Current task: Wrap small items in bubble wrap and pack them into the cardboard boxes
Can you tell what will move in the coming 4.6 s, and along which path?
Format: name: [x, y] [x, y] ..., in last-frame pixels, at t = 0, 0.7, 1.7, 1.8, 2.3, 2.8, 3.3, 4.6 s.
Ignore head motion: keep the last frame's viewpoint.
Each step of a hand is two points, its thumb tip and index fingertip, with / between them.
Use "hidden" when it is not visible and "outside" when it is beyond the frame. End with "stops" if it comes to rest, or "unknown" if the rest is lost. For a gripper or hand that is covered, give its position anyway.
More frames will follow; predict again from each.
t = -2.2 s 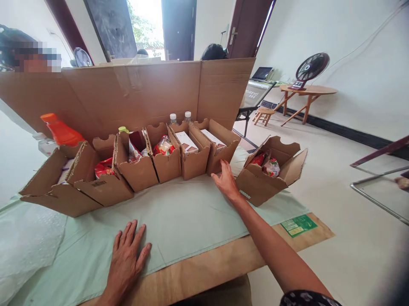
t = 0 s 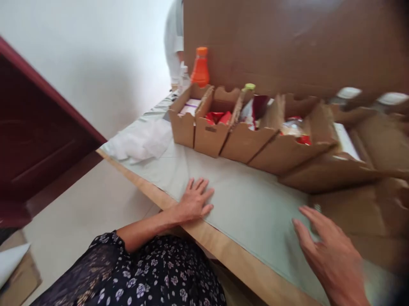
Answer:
short bubble wrap strip: hidden [153, 139] [159, 140] [160, 141] [192, 188] [288, 264] [291, 214] [259, 209]
left hand: [210, 206]/[212, 190] [148, 157]/[143, 149] [161, 157]/[162, 152] [162, 158]/[165, 155] [184, 181]/[181, 181] [298, 221]/[297, 222] [256, 206]/[263, 208] [226, 203]/[233, 199]
right hand: [293, 217]/[293, 204] [266, 220]/[269, 213] [266, 221]/[265, 213] [266, 220]/[264, 213] [263, 226]/[263, 213] [313, 304]/[274, 238] [333, 240]/[314, 223] [287, 245]/[285, 232]

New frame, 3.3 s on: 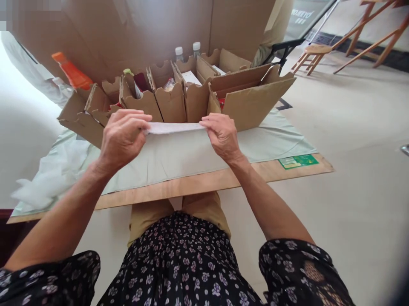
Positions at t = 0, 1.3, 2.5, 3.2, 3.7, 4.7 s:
short bubble wrap strip: [175, 128] [186, 146] [174, 164] [164, 153] [166, 157] [165, 153]
left hand: [150, 135]/[154, 133] [168, 160]/[172, 155] [148, 166]/[154, 167] [161, 184]/[169, 172] [158, 173]/[160, 168] [162, 165]/[163, 162]
right hand: [204, 129]/[196, 128] [210, 155]/[207, 149] unknown

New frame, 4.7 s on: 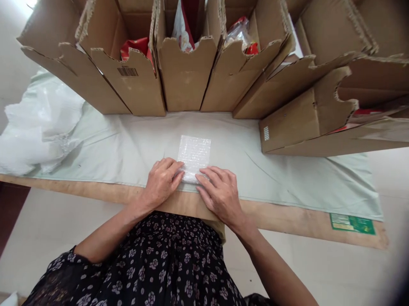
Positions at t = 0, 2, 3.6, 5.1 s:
cardboard box with red snack packets: [331, 116] outside [374, 141] [223, 138]
left hand: [182, 171]/[184, 166] [368, 139]/[361, 145] unknown

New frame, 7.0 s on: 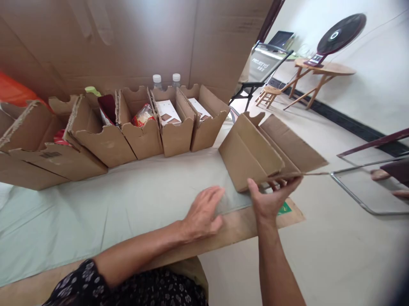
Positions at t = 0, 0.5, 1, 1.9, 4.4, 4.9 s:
cardboard box with red snack packets: [267, 155] [241, 120] [240, 118] [221, 118] stops
cardboard box with white carton: [206, 116] [206, 116] [206, 116] [220, 150] [144, 150] [144, 150]
left hand: [217, 218]/[225, 191] [186, 207]/[194, 196] [186, 207]/[193, 198] [180, 198]/[180, 179] outside outside
right hand: [245, 179]/[298, 170] [221, 142]/[256, 126] [220, 145]/[249, 127] [243, 181]/[237, 174] unknown

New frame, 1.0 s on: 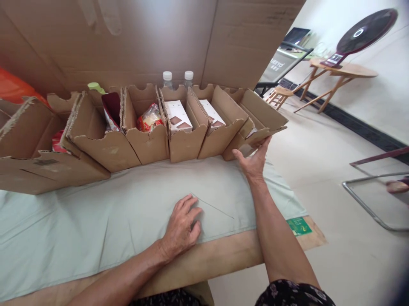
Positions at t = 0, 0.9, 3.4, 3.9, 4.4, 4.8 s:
cardboard box with red snack packets: [256, 123] [238, 123] stops
cardboard box with white carton: [219, 121] [239, 164] [148, 157] stops
long bubble wrap strip: hidden hidden hidden hidden outside [88, 246]
left hand: [193, 223]/[202, 213] [187, 213]/[188, 190] outside outside outside outside
right hand: [233, 153]/[267, 135] [266, 204]/[259, 194] unknown

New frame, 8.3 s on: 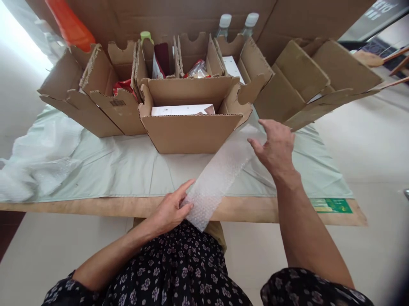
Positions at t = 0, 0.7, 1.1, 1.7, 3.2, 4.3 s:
long bubble wrap strip: [220, 176] [223, 174] [229, 177] [228, 181] [228, 181] [231, 176]
left hand: [189, 204]/[193, 181] [196, 200]/[204, 197] [204, 199]/[208, 201] [203, 203]/[210, 190] [211, 206]/[216, 203] [212, 201]/[219, 195]
right hand: [249, 139]/[255, 128] [226, 228]/[230, 193] [224, 210]/[225, 196] [232, 228]/[238, 213] [231, 213]/[228, 204] [233, 203]/[232, 196]

